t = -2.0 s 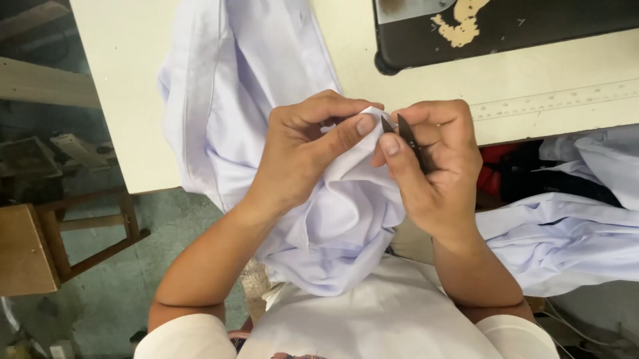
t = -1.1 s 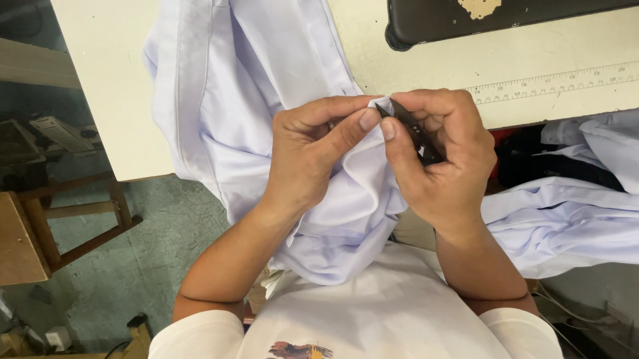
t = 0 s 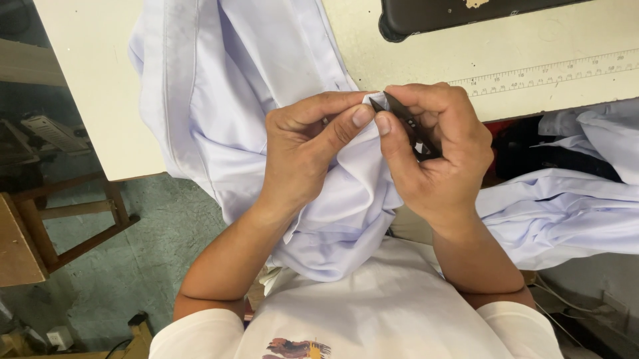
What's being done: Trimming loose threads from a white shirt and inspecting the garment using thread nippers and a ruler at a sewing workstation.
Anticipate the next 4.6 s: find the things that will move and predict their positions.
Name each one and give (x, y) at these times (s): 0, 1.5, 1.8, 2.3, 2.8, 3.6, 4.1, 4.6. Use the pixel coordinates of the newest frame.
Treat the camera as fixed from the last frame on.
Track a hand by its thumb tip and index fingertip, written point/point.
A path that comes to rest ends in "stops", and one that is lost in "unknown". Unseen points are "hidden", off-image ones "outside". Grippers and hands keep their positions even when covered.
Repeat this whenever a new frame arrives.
white shirt: (272, 138) (277, 144) (277, 145) (279, 141) (283, 150) (283, 165) (276, 159) (281, 159)
black thread nippers: (407, 127) (415, 141) (415, 138) outside hidden hidden hidden hidden
left hand: (369, 114)/(373, 100) (373, 122)/(376, 107) (372, 123)/(376, 107) (373, 118)/(369, 108) (386, 130)/(394, 124) (368, 145)/(378, 136) (367, 139)/(367, 147) (371, 142)/(369, 150)
right hand: (383, 113)/(398, 94) (390, 123)/(403, 106) (387, 121)/(400, 104) outside (408, 120)/(412, 129) (402, 160)/(409, 95) (421, 137)/(429, 121) (392, 151)/(398, 106)

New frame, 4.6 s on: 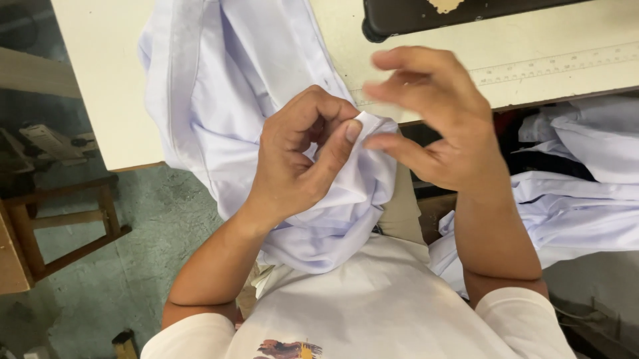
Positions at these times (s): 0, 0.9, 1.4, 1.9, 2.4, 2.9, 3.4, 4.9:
white shirt: (272, 138) (263, 139) (259, 155) (259, 156) (262, 160) (271, 152) (269, 152) (286, 147)
left hand: (352, 122)/(351, 131) (310, 152)/(316, 169) (327, 148)/(334, 161) (323, 137)/(334, 153) (328, 146)/(335, 164) (373, 170)/(369, 161) (380, 107)/(374, 138) (298, 147)/(287, 122)
right hand: (372, 134)/(376, 93) (375, 134)/(367, 138) (357, 167)/(357, 158) (352, 167)/(358, 158) (400, 101)/(403, 104) (414, 95)/(412, 114) (415, 115)/(437, 65) (433, 71)/(430, 71)

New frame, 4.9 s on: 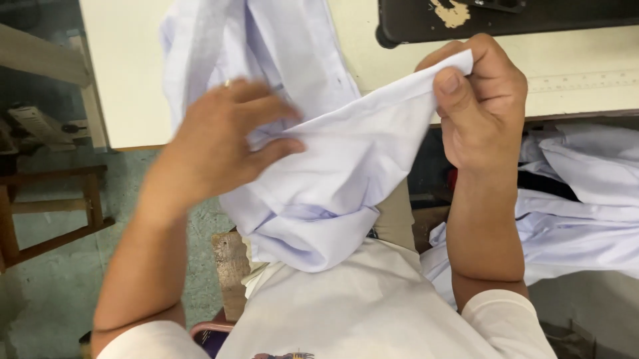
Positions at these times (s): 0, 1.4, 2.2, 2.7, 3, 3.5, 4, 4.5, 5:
white shirt: (295, 135) (272, 146) (269, 150) (268, 150) (267, 151) (267, 152) (265, 147) (278, 140) (280, 142)
left hand: (306, 136)/(297, 111) (330, 152)/(336, 147) (319, 148)/(321, 138) (319, 143)/(316, 121) (317, 144)/(311, 117) (318, 145)/(307, 110) (303, 147)/(284, 105) (362, 122)/(352, 103) (356, 82)/(342, 89)
right hand: (441, 70)/(436, 73) (363, 202)/(374, 173) (359, 153)/(359, 153) (343, 155)/(339, 144) (335, 139)/(342, 142) (342, 149)/(344, 124) (373, 109)/(374, 116) (426, 81)/(386, 81) (395, 102)/(393, 108)

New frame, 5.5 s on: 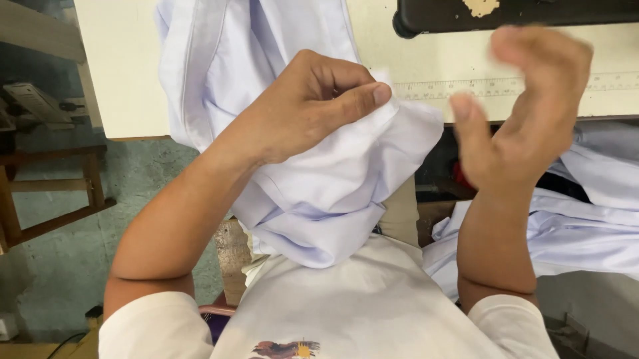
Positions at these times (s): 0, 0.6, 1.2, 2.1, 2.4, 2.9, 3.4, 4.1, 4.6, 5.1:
white shirt: (290, 135) (288, 135) (288, 135) (287, 136) (291, 133) (301, 129) (296, 102) (292, 119) (287, 128) (286, 126)
left hand: (390, 93)/(353, 122) (381, 83)/(363, 119) (376, 86)/(362, 116) (389, 88)/(376, 115) (379, 77)/(365, 104) (347, 137)/(335, 138) outside (378, 126)/(379, 116) (375, 139)/(379, 133) (355, 125)/(361, 136)
right hand: (441, 90)/(477, 50) (409, 106)/(414, 116) (424, 148)/(430, 150) (423, 123)/(425, 134) (439, 107)/(440, 112) (451, 90)/(455, 86) (436, 67)/(433, 73) (407, 144)/(425, 114) (414, 101)/(423, 104) (446, 92)/(451, 102)

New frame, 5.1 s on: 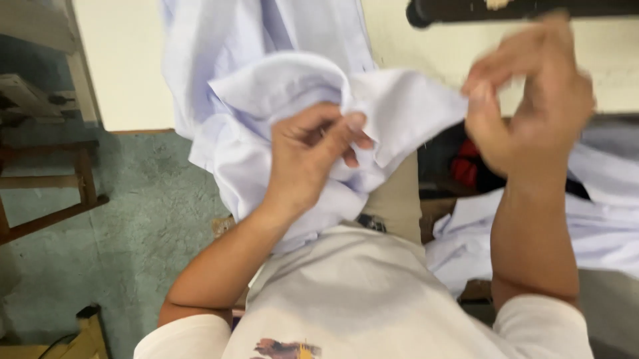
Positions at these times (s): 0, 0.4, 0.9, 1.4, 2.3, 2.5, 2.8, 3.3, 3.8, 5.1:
white shirt: (295, 118) (298, 122) (307, 112) (302, 111) (299, 114) (301, 115) (303, 118) (300, 121) stops
left hand: (366, 117)/(371, 128) (377, 94)/(379, 72) (399, 90)/(385, 117) (394, 79)/(392, 104) (389, 107)/(368, 139) (392, 99)/(348, 135) (394, 101)/(364, 139) (405, 144)/(375, 139) (387, 133)/(385, 127) (387, 140)/(386, 120)
right hand: (459, 84)/(464, 95) (421, 89)/(410, 82) (441, 60)/(436, 46) (410, 152)/(424, 126) (416, 122)/(430, 90) (414, 152)/(418, 128) (413, 113)/(415, 112) (430, 123)/(435, 118) (443, 136)/(428, 57) (401, 127)/(407, 118)

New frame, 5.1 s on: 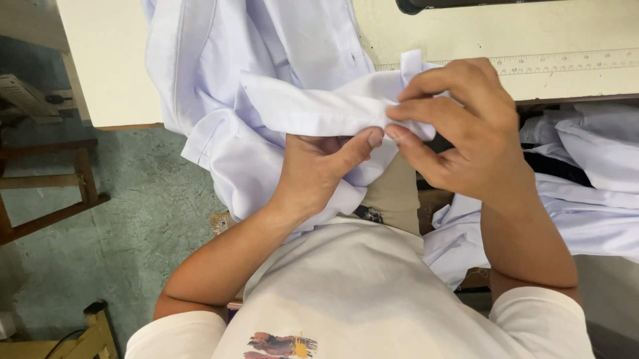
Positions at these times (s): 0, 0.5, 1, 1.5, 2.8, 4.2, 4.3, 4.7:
left hand: (378, 133)/(376, 113) (372, 135)/(377, 127) (371, 142)/(339, 177) (365, 139)/(343, 136) (352, 79)/(345, 106) (357, 82)/(342, 121) (358, 85)/(343, 125) (352, 61)/(328, 105)
right hand: (392, 120)/(397, 111) (392, 130)/(397, 113) (405, 138)/(407, 136) (383, 128)/(388, 103) (375, 134)/(376, 95) (385, 109)/(389, 100) (379, 102)/(378, 96) (398, 138)/(404, 135)

